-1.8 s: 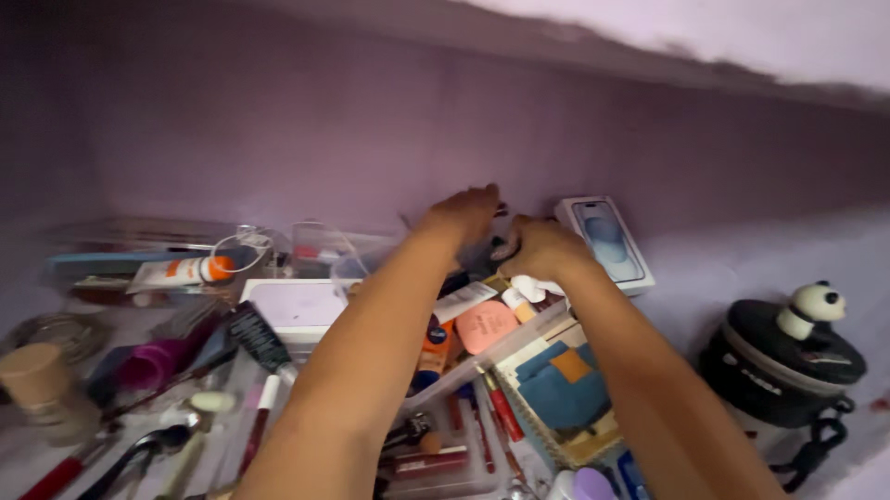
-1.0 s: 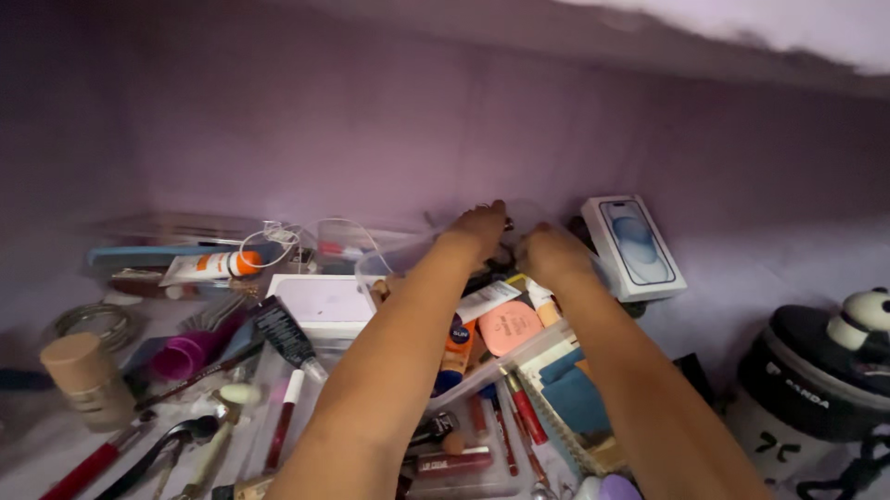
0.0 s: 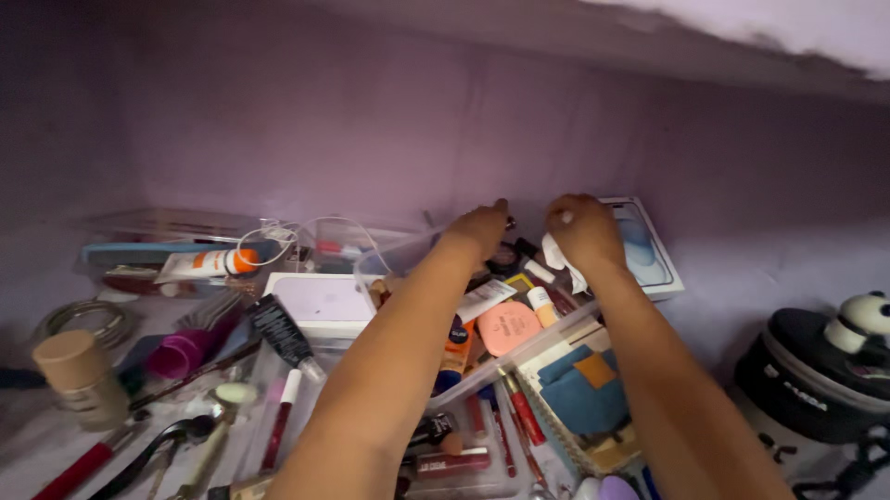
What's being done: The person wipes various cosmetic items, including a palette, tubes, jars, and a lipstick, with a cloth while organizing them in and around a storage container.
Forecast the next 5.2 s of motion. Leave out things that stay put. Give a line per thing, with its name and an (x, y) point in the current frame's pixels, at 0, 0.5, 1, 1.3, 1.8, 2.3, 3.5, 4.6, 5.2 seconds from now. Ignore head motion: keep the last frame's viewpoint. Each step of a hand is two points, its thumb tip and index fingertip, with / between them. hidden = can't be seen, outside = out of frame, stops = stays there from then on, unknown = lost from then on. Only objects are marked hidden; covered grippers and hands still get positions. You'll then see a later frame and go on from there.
white cloth: (560, 260) (567, 257) (569, 258) (568, 260) (567, 259) (579, 262) (521, 491) outside outside
black makeup tube with peach tip: (434, 431) (434, 431) (434, 431) (434, 431) (434, 431) (434, 431) (434, 431) (466, 420) (394, 471)
left hand: (501, 246)/(499, 216) (514, 255)/(510, 211) (511, 248)/(531, 208) (497, 234)/(530, 207) (487, 235)/(502, 227) (393, 332)/(405, 314) (244, 456)/(249, 415) (246, 490)/(256, 453) outside/(409, 484)
right hand: (550, 221)/(550, 214) (566, 213)/(566, 207) (566, 217)/(562, 211) (565, 217)/(559, 212) (563, 222)/(561, 215) (581, 211)/(574, 206) (496, 446)/(489, 433) (448, 471)/(460, 460) outside/(349, 497)

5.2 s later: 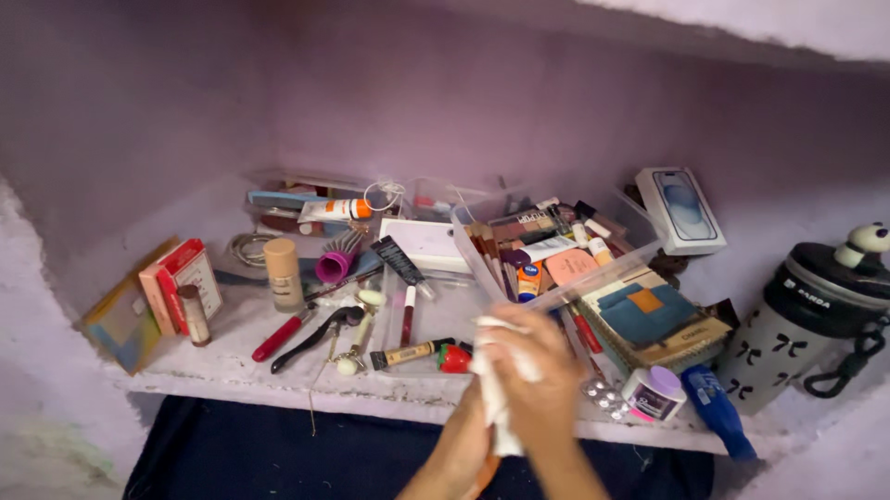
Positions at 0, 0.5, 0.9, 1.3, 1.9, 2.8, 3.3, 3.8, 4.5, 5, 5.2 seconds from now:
white cloth: (498, 385) (482, 413) (502, 448) (499, 452) (496, 457) (514, 459) (543, 438) (569, 418) (566, 415) (569, 410) (571, 408)
black makeup tube with peach tip: (503, 350) (457, 375) (472, 389) (465, 406) (455, 431) (475, 415) (502, 464) hidden hidden (515, 266) (537, 272)
left hand: (483, 362)/(520, 349) (439, 347)/(479, 333) (456, 361)/(492, 340) (474, 400)/(499, 372) (385, 377)/(407, 368) (478, 402)/(493, 404) (510, 443)/(520, 470) (457, 336)/(466, 320) (497, 230)/(493, 220) (515, 217)/(507, 221) (538, 233)/(538, 232)
right hand: (502, 345)/(502, 326) (482, 428)/(487, 408) (519, 418)/(519, 388) (485, 441)/(484, 413) (471, 453)/(489, 416) (489, 441)/(486, 417) (517, 414)/(505, 417) (558, 368)/(551, 380) stops

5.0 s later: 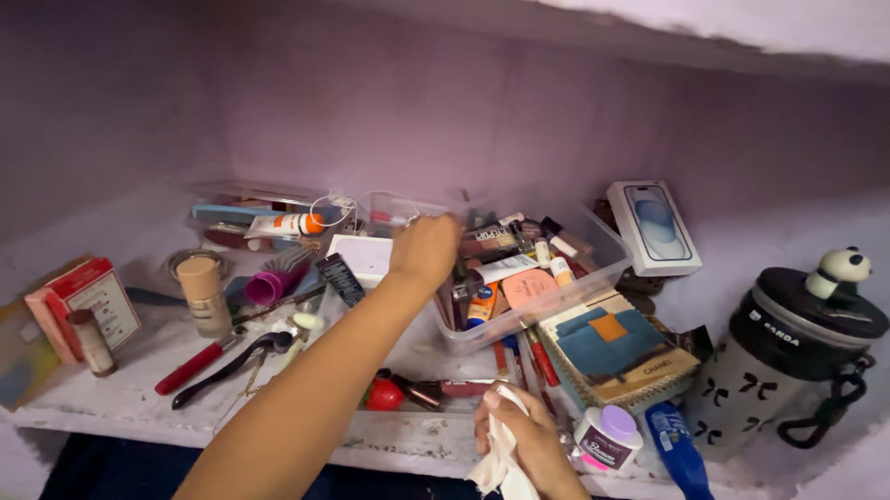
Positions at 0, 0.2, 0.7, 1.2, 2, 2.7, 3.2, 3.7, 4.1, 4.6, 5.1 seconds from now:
white cloth: (501, 453) (503, 450) (503, 454) (523, 463) (465, 464) (393, 472) (364, 481) (442, 459) outside outside (372, 437)
black makeup tube with peach tip: (458, 285) (480, 292) (479, 319) (469, 322) stops
small dark brown bottle: (419, 393) (419, 393) (419, 393) (429, 396) (398, 414) hidden hidden (409, 481) (398, 486) (384, 492) (233, 399)
left hand: (456, 231)/(450, 235) (479, 249)/(483, 248) (528, 298)/(535, 291) (414, 398)/(435, 383) (409, 433)/(418, 400) (384, 450)/(416, 429) (360, 450)/(369, 423) (398, 476)/(387, 432) (375, 454)/(417, 479) (379, 480)/(363, 417) (246, 398)/(228, 370)
right hand: (492, 398)/(482, 415) (493, 396)/(483, 415) (493, 393)/(482, 414) (511, 390)/(499, 405) (489, 410)/(489, 381) (379, 459)/(387, 436) (376, 457)/(380, 424) (430, 446)/(435, 434) outside/(399, 456) (402, 488)/(384, 458) (371, 411)/(367, 385)

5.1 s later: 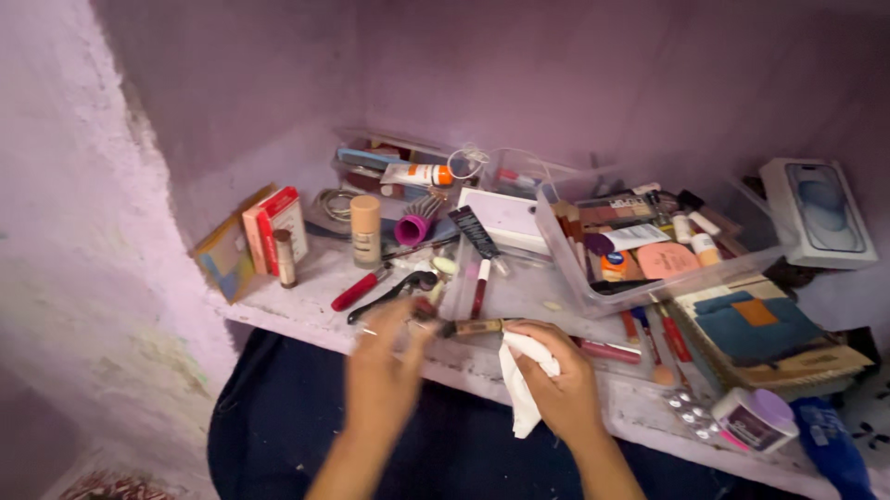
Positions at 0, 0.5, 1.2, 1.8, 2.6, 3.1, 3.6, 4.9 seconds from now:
white cloth: (524, 379) (543, 375) (543, 376) (541, 379) (538, 378) (538, 380) (533, 404) (656, 473)
small dark brown bottle: (424, 325) (312, 269) (315, 278) stops
slim lipstick tube with brown cap: (285, 258) (285, 258) (285, 258) (284, 263) (349, 221) (374, 221) (496, 362) (543, 469)
beige foundation bottle: (366, 231) (366, 231) (366, 231) (366, 231) (368, 227) (387, 216) (530, 333) (575, 434)
left hand: (430, 326)/(416, 300) (327, 273)/(305, 263) (293, 253)/(268, 232) (296, 271)/(276, 260) (367, 225)/(344, 206) (394, 224)/(369, 208) (525, 355)/(509, 350) (571, 475)/(542, 458)
right hand: (523, 356)/(521, 332) (537, 342)/(535, 325) (536, 344)/(534, 326) (534, 347)/(533, 328) (532, 346)/(531, 328) (532, 348)/(532, 328) (542, 356)/(562, 304) (616, 428)/(620, 408)

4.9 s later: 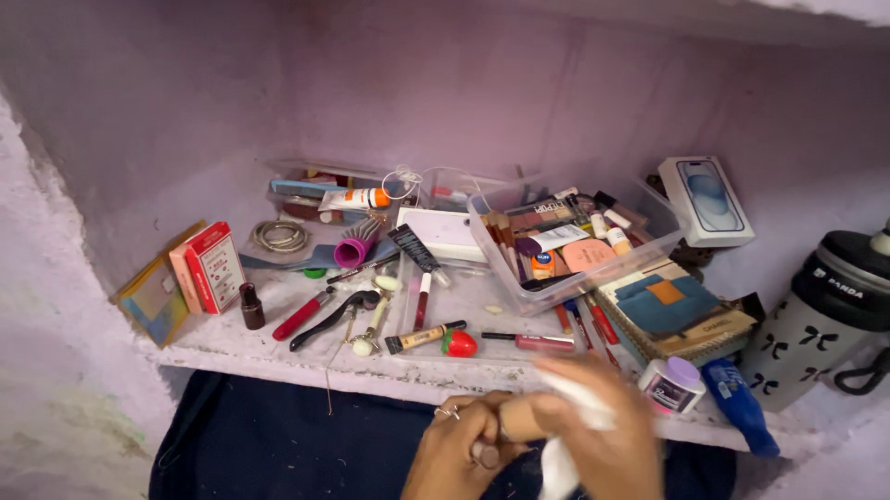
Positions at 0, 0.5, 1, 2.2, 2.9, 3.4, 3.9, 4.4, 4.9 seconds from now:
white cloth: (570, 431) (524, 428) (514, 439) (662, 224) (626, 302) (574, 304) (728, 416) (653, 406) (572, 432)
slim lipstick tube with brown cap: (485, 454) (450, 478) (408, 426) (481, 353) (489, 348) (485, 345) (490, 359) (476, 360) (475, 388)
beige foundation bottle: (515, 419) (508, 450) (462, 397) (558, 271) (570, 269) (535, 267) (550, 267) stops
white jar with purple lid: (672, 386) (672, 386) (672, 386) (672, 386) (672, 386) (672, 386) (660, 377) (609, 347) (540, 377)
clear plastic storage container: (574, 243) (574, 243) (574, 243) (554, 249) (563, 245) (550, 246) stops
left hand: (511, 456)/(484, 444) (496, 463)/(477, 472) (467, 416)/(440, 427) (507, 333)/(492, 345) (511, 334)/(498, 344) (502, 333)/(490, 343) (510, 337)/(494, 348) (515, 352)/(510, 322) (516, 378)/(530, 356)
right hand: (536, 398)/(536, 380) (508, 390)/(479, 387) (523, 437)/(505, 393) (604, 250)/(568, 252) (594, 296)/(578, 268) (536, 292)/(539, 270) (675, 369)/(672, 347) (618, 367)/(635, 334) (560, 387)/(560, 352)

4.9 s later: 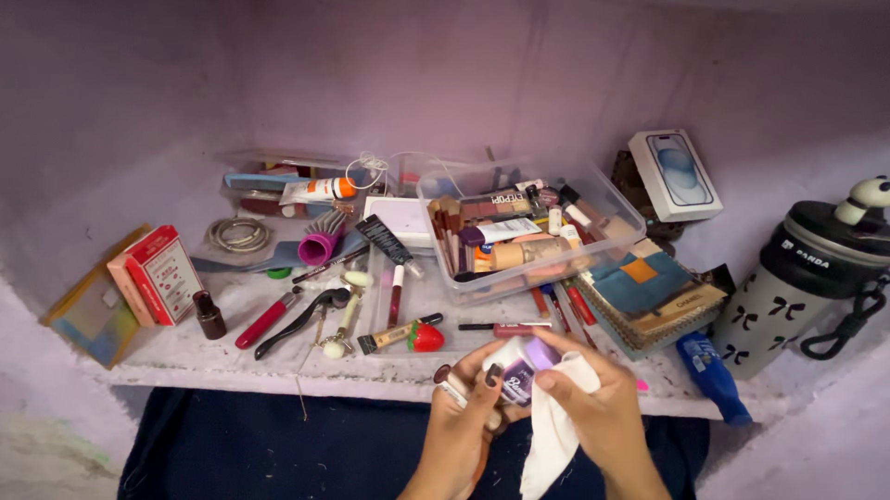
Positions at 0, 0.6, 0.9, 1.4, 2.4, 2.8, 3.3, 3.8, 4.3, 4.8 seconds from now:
white cloth: (553, 424) (555, 453) (596, 438) (532, 467) outside outside outside outside outside outside
slim lipstick tube with brown cap: (452, 386) (443, 388) (453, 395) (447, 443) (379, 470) (401, 490) outside outside (389, 490) (388, 481)
white jar with purple lid: (520, 368) (501, 406) (512, 429) (506, 464) (452, 469) outside outside outside (459, 473) (453, 487)
left hand: (494, 373)/(509, 348) (465, 374)/(494, 369) (477, 381)/(510, 383) (494, 422)/(502, 407) (406, 439)/(432, 422) (441, 462)/(460, 446) (467, 499)/(468, 471) outside/(445, 477) (414, 457)/(432, 439) (405, 457)/(452, 445)
right hand: (540, 378)/(539, 341) (524, 436)/(527, 392) (592, 381)/(597, 353) (506, 401)/(471, 387) outside outside/(511, 488) (545, 483)/outside (524, 476)/(513, 467) outside (599, 499)/(575, 470)

